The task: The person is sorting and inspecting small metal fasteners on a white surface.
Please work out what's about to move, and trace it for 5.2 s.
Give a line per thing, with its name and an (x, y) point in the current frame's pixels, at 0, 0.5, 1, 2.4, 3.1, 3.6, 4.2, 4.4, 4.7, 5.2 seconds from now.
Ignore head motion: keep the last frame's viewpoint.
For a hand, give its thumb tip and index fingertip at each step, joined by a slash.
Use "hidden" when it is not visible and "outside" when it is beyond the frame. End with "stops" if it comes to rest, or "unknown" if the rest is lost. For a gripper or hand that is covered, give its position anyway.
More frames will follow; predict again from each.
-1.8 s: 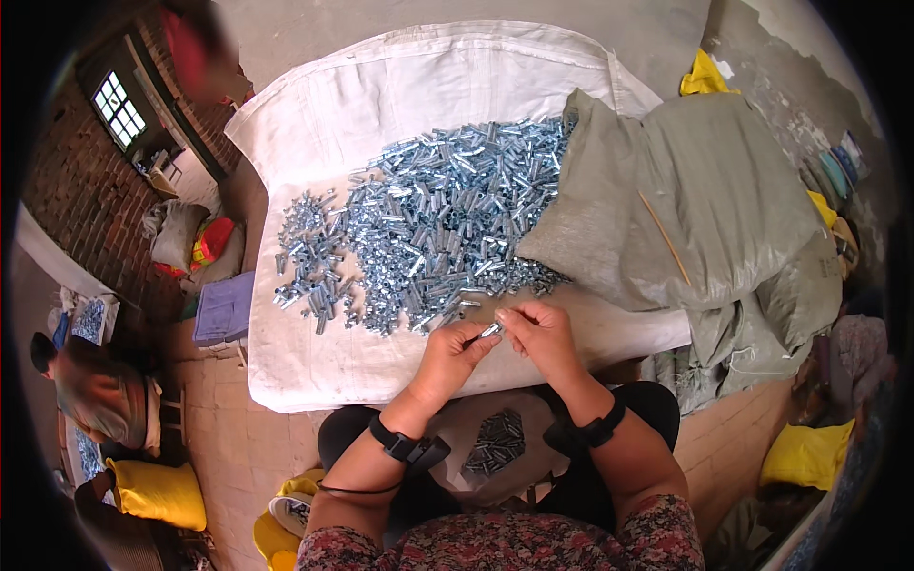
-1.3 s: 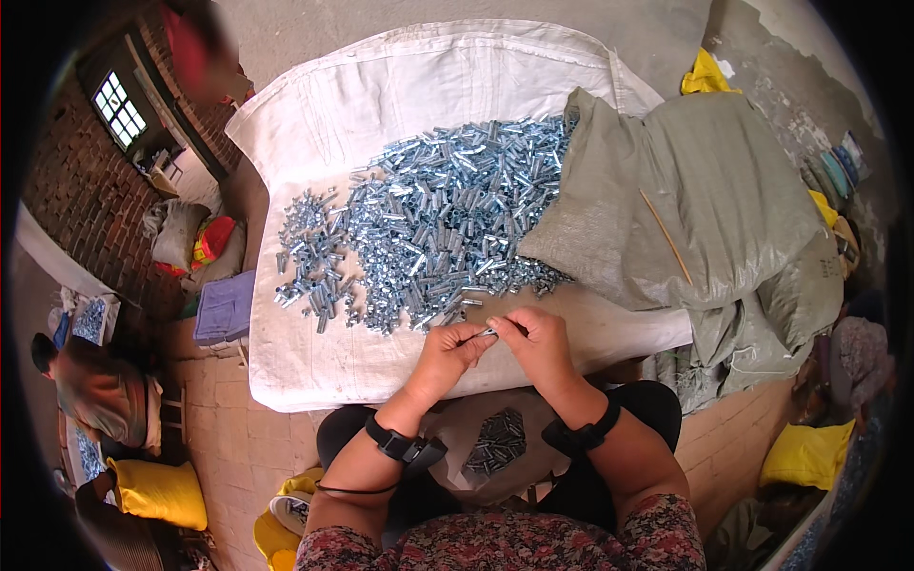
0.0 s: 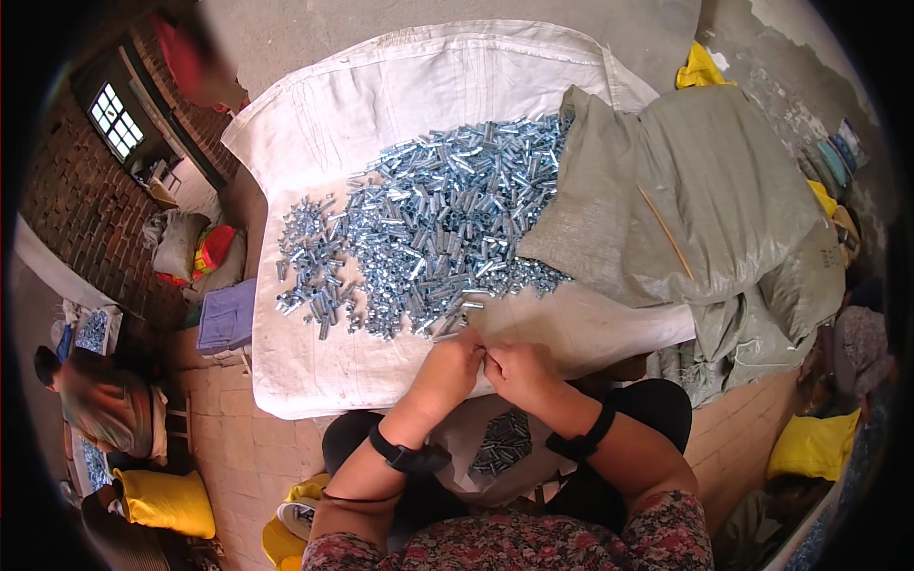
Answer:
silver metal sleeve fastener: (483, 348) (512, 369) hidden hidden hidden hidden hidden hidden hidden hidden
silver metal sleeve fastener: hidden hidden (465, 315) (488, 320) (488, 335) hidden hidden hidden hidden hidden
left hand: (477, 352)/(478, 348) (491, 364)/(486, 349) (470, 325)/(458, 317) (471, 319)/(476, 313) (469, 334)/(478, 327) (469, 366)/(477, 361) (456, 336)/(454, 321) (445, 332)/(445, 321) (437, 328)/(435, 327) (480, 339)/(478, 329)
right hand: (487, 355)/(494, 359) (488, 307)/(486, 299) (493, 316)/(497, 311) (504, 310)/(494, 314) (499, 319)/(490, 329) (497, 360)/(492, 372) (492, 341)/(494, 332) (494, 341)/(498, 335) (495, 330)/(497, 322) (491, 314)/(489, 321)

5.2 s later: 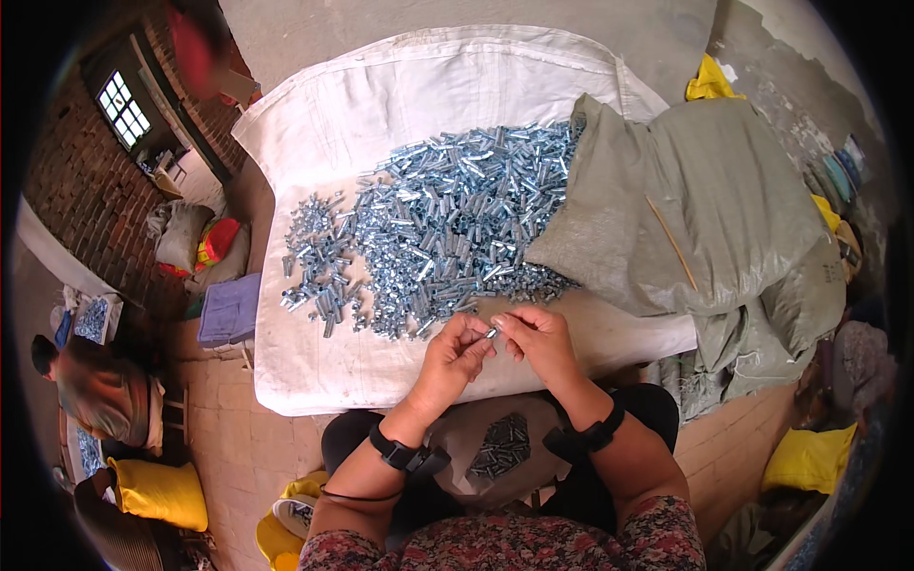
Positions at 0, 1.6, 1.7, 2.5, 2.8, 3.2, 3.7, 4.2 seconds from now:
silver metal sleeve fastener: hidden hidden hidden hidden hidden (471, 312) (482, 325) (491, 326)
left hand: (487, 342)/(486, 332) (482, 341)/(483, 339) (481, 342)/(483, 339) (471, 374)/(472, 370) (476, 363)/(475, 352) (465, 316)/(460, 308) (478, 330)/(480, 318) (479, 328)/(482, 324)
right hand: (499, 318)/(496, 325) (500, 330)/(489, 324) (500, 331)/(490, 325) (496, 352)/(492, 342) (480, 341)/(476, 330) (493, 325)/(497, 321) (502, 316)/(493, 314) (501, 315)/(501, 324)

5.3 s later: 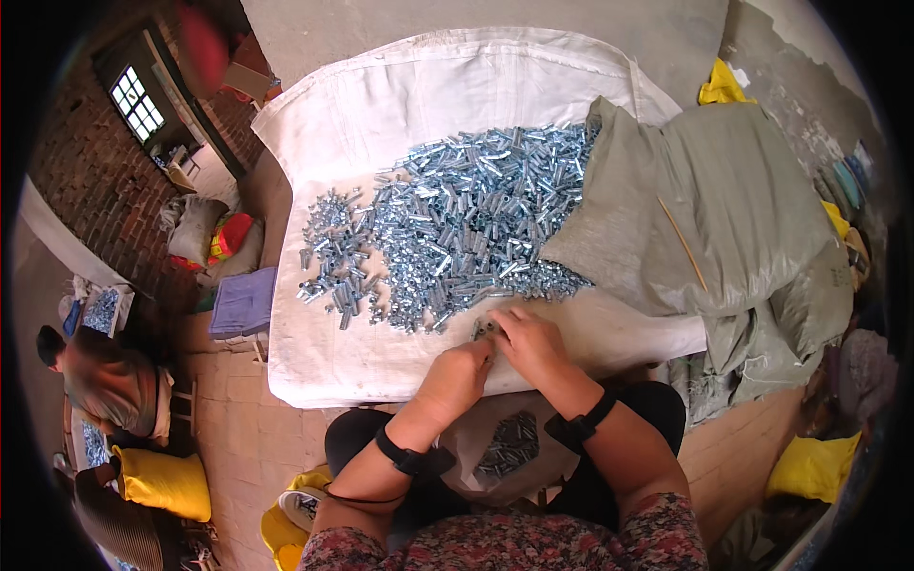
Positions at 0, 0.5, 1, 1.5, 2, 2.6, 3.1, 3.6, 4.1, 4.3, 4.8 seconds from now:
silver metal sleeve fastener: hidden (450, 315) (492, 327) (497, 327) (480, 336) (511, 396) hidden hidden hidden hidden hidden
silver metal sleeve fastener: hidden (474, 331) (474, 331) (474, 331) (474, 331) (474, 331) (480, 326) (486, 325) (497, 327) (498, 327) (489, 344)
left hand: (486, 365)/(486, 353) (451, 321)/(445, 310) (491, 331)/(488, 326) (487, 328)/(487, 328) (485, 338)/(482, 337) (498, 372)/(491, 359) (471, 334)/(469, 325) (484, 334)/(478, 329) (496, 333)/(496, 328) (496, 333)/(495, 330) (483, 348)/(485, 342)
right hand: (497, 331)/(498, 323) (501, 323)/(499, 315) (512, 314)/(507, 316) (506, 315)/(510, 325) (495, 336)/(510, 346) (499, 329)/(495, 316) (508, 325)/(511, 320) (517, 318)/(515, 312) (510, 313)/(507, 320) (507, 315)/(508, 326) (493, 343)/(497, 348)

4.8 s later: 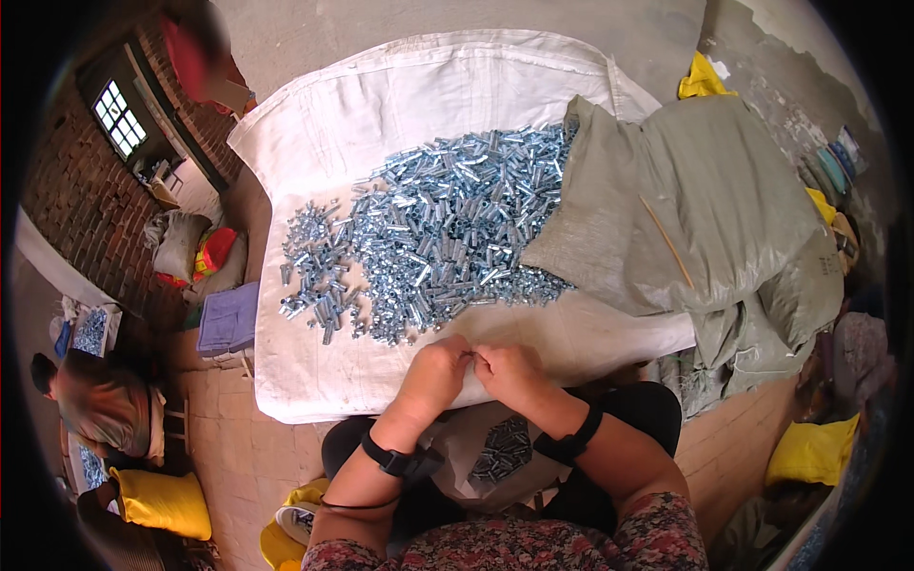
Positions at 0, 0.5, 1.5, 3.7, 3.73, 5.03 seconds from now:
silver metal sleeve fastener: (473, 353) (499, 389) hidden hidden hidden hidden
silver metal sleeve fastener: hidden hidden (463, 346) (485, 332) (485, 332) hidden
left hand: (467, 357)/(468, 350) (482, 345)/(478, 326) (456, 349)/(458, 344) (472, 335)/(478, 331) (472, 335)/(479, 332) (470, 329)/(460, 321)
right hand: (477, 351)/(482, 356) (508, 309)/(510, 292) (505, 334)/(515, 328) (496, 319)/(493, 323) (495, 319)/(493, 323) (497, 342)/(505, 335)

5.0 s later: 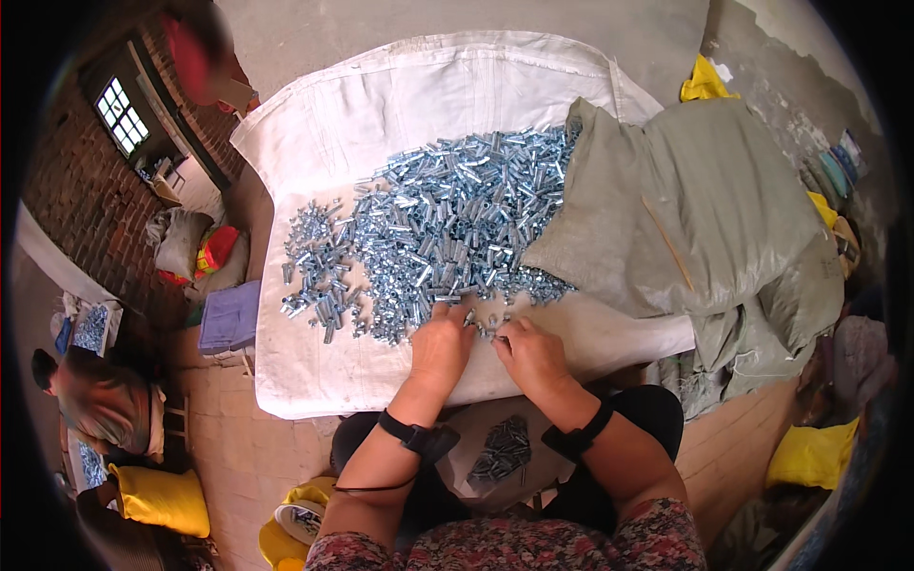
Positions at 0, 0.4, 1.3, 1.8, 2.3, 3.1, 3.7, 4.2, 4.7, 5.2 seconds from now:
silver metal sleeve fastener: (468, 320) (487, 329) (485, 330) (474, 338) hidden hidden hidden hidden hidden hidden
silver metal sleeve fastener: hidden hidden hidden hidden hidden (466, 323) (492, 321) (486, 325) (485, 329) (476, 334)
left hand: (472, 329)/(462, 321) (480, 337)/(477, 333) (475, 336)/(479, 329) (466, 339)/(469, 336) (476, 364)/(475, 361) (465, 327)/(456, 323) (479, 325)/(482, 318) (474, 327)/(477, 325) (472, 327)/(475, 326) (468, 338)/(468, 336)
right hand: (498, 343)/(506, 336) (509, 317)/(507, 319) (496, 314)/(498, 330) (484, 334)/(493, 344) (493, 343)/(499, 336) (501, 324)/(503, 318) (505, 310)/(496, 312) (495, 314)/(502, 319) (493, 316)/(498, 328) (486, 341)/(493, 345)

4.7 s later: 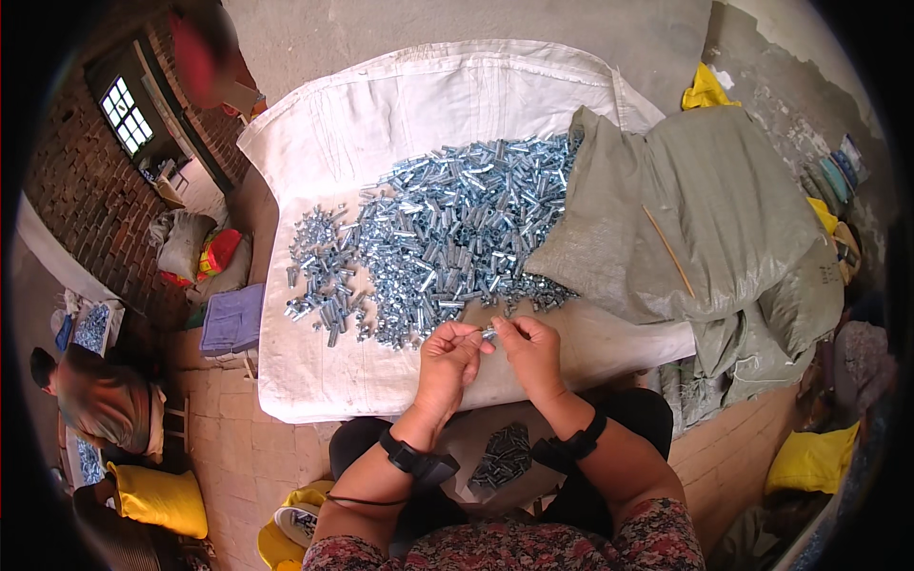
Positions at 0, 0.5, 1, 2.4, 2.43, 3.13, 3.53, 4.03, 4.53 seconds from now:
silver metal sleeve fastener: hidden hidden hidden (493, 328) (492, 329) (487, 336) (484, 360) hidden hidden
left hand: (474, 333)/(476, 332) (470, 343)/(470, 342) (484, 368)/(482, 361) (483, 336)/(484, 326) (482, 336)/(484, 327) (476, 338)/(478, 334) (482, 366)/(480, 358) (457, 315)/(458, 300) (469, 320)/(467, 322)
right hand: (495, 322)/(499, 334) (487, 346)/(494, 350) (502, 334)/(506, 328) (507, 316)/(498, 321) (508, 314)/(499, 320) (494, 330)/(502, 332) (486, 364)/(485, 360) (495, 333)/(497, 322) (501, 326)/(503, 314)

